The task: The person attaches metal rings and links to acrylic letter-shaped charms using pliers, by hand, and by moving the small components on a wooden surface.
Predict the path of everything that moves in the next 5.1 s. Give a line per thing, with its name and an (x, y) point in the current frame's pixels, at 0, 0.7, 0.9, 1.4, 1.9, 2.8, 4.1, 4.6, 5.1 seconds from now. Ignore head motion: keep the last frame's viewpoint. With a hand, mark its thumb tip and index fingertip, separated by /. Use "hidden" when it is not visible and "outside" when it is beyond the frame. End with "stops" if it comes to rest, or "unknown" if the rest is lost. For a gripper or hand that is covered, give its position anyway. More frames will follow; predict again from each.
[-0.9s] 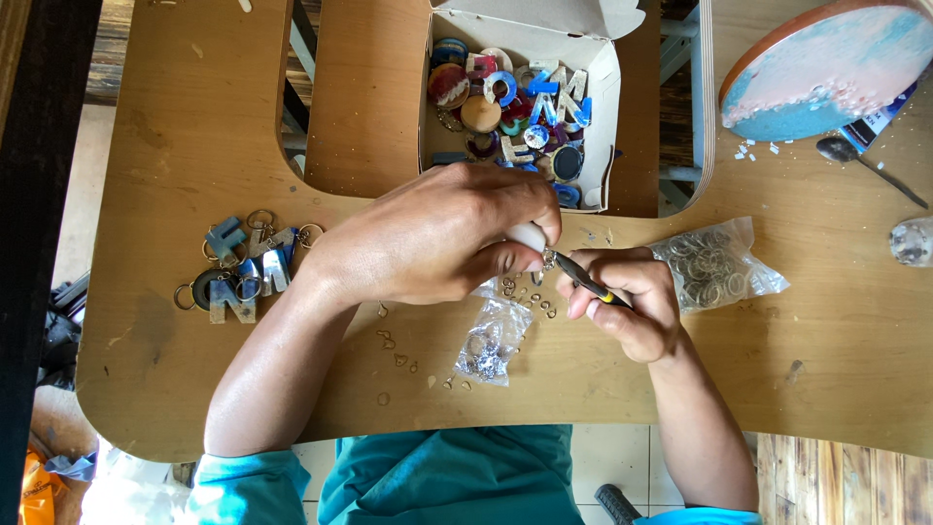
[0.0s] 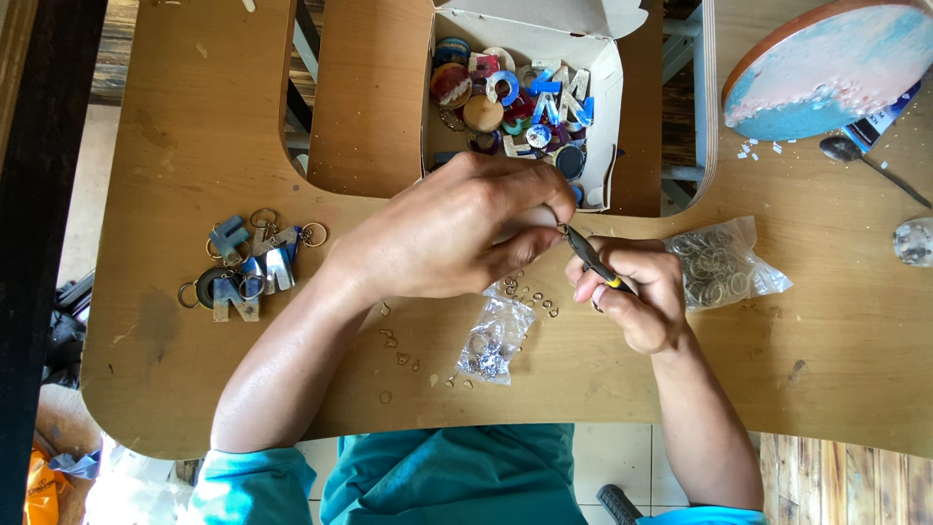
black and yellow pliers: (595, 261) (596, 261) (596, 258) (600, 265) (600, 269) (591, 282) (605, 262) (605, 258) (607, 253)
white charm with metal chain link: (536, 219) (532, 230) (542, 219) (524, 220) (527, 230) (526, 235) (562, 221) (565, 221) hidden
left hand: (550, 243)/(564, 224) (564, 228)/(556, 231) (561, 231)/(565, 222) (551, 232)/(566, 227) (549, 243)/(558, 253) (548, 279)/(562, 227) (577, 227)/(579, 219) (573, 221)/(578, 217) (576, 215)/(574, 210)
right hand: (599, 294)/(581, 301) (613, 302)/(594, 310) (611, 300)/(592, 308) (597, 290)/(580, 299) (605, 280)/(603, 282) (595, 306)/(573, 311) (600, 276)/(592, 273) (612, 265)/(608, 267) (612, 263)/(612, 250)

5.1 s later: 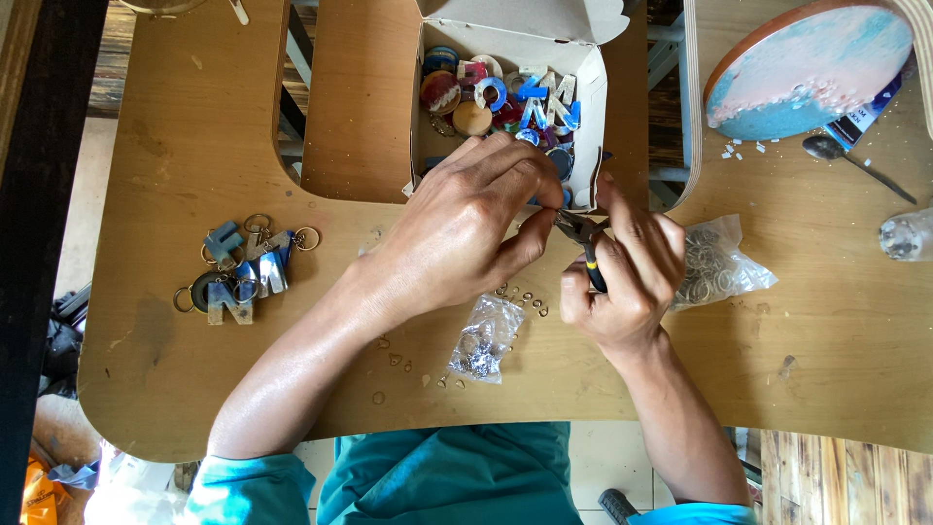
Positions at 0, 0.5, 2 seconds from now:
black and yellow pliers: (588, 248) (583, 249) (568, 255)
left hand: (552, 209)/(549, 205) (545, 216)/(544, 213) (409, 234)/(420, 230)
right hand: (592, 257)/(593, 245) (591, 262)/(587, 257) (567, 269)/(546, 262)

